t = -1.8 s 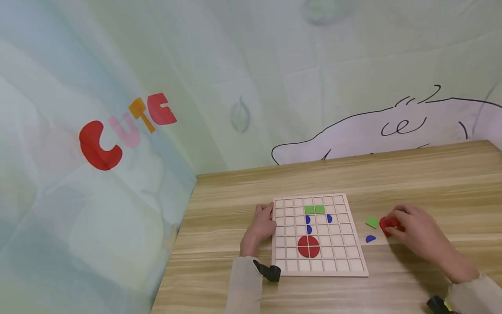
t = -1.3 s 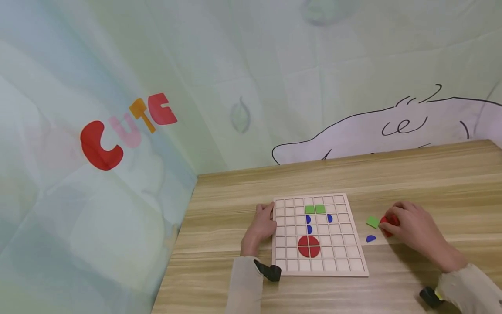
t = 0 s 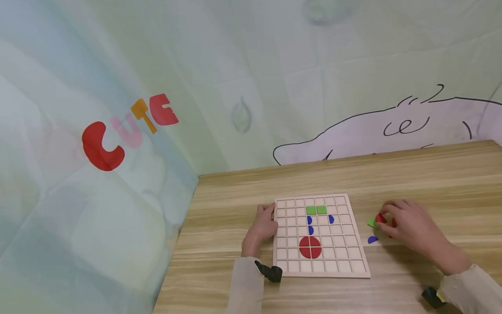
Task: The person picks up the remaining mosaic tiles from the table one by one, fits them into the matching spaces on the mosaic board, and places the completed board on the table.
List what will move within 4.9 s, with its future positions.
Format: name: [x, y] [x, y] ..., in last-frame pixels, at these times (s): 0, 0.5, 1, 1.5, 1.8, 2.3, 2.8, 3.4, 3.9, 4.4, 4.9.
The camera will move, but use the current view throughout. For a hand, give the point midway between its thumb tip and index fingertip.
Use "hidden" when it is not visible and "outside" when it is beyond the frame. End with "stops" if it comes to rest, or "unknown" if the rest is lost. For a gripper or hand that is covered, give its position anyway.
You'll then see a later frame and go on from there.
red quarter-circle tile: [380, 219] [366, 218] [348, 227] [332, 235] [329, 238] stops
right hand: [367, 219] [354, 219] [336, 227] [322, 236] [318, 237] [316, 238] [317, 239] [315, 242] [316, 242] [328, 239] [377, 229]

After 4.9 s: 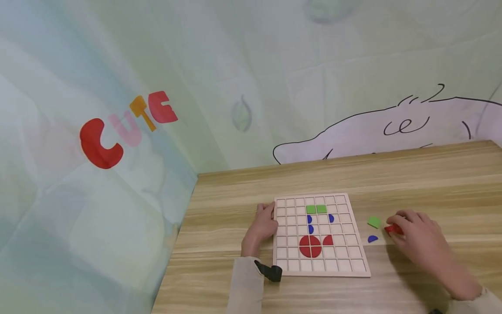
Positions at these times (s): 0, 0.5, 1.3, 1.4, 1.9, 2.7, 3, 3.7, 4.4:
red quarter-circle tile: [397, 220] [397, 220] [396, 220] [396, 220] [394, 220] [392, 219] [383, 217] [362, 222] [340, 237]
right hand: [377, 229] [386, 222] [380, 221] [381, 221] [381, 222] [378, 218] [370, 218] [350, 223] [327, 239]

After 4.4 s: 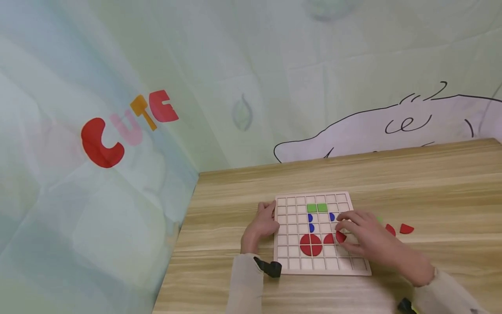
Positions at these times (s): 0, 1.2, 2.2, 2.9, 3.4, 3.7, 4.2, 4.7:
red quarter-circle tile: [340, 236] [330, 249] stops
right hand: [328, 238] [317, 250] [313, 243] [319, 240] [363, 230] [379, 230] stops

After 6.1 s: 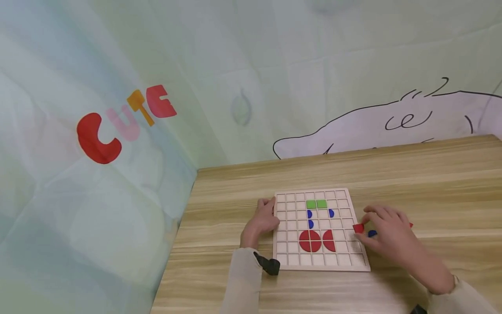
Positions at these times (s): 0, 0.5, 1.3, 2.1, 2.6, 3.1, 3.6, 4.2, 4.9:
red quarter-circle tile: [358, 229] [341, 244] stops
red quarter-circle tile: [411, 225] [411, 225] [411, 225] [411, 225] [408, 225] [405, 225] [405, 225] [403, 223] [394, 217]
right hand: [347, 230] [332, 245] [330, 246] [336, 243] [363, 229] [391, 226] [395, 228] [392, 224] [383, 217]

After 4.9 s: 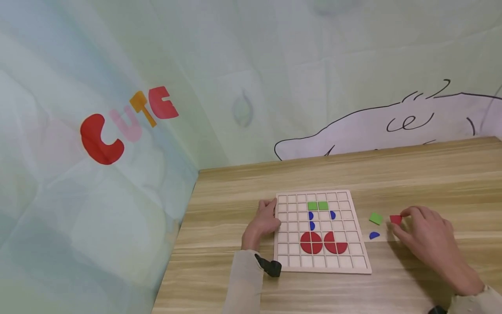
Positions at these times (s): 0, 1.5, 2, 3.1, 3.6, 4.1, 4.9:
red quarter-circle tile: [395, 219] [372, 217] [364, 220] [345, 234] [342, 235] stops
right hand: [384, 219] [363, 218] [354, 221] [335, 235] [331, 235] stops

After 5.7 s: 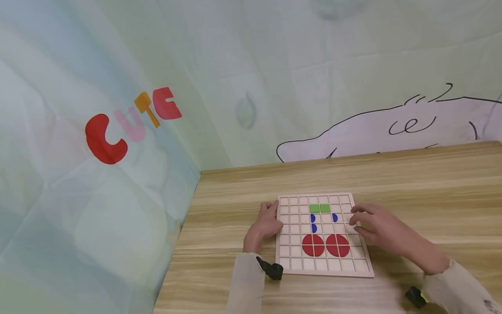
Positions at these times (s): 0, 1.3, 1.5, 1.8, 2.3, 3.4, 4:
blue semicircle tile: hidden [374, 238] [374, 238] [373, 237] [373, 237] [367, 226] [350, 224]
right hand: [341, 228] [362, 236] [363, 236] [362, 235] [362, 235] [357, 223] [342, 223]

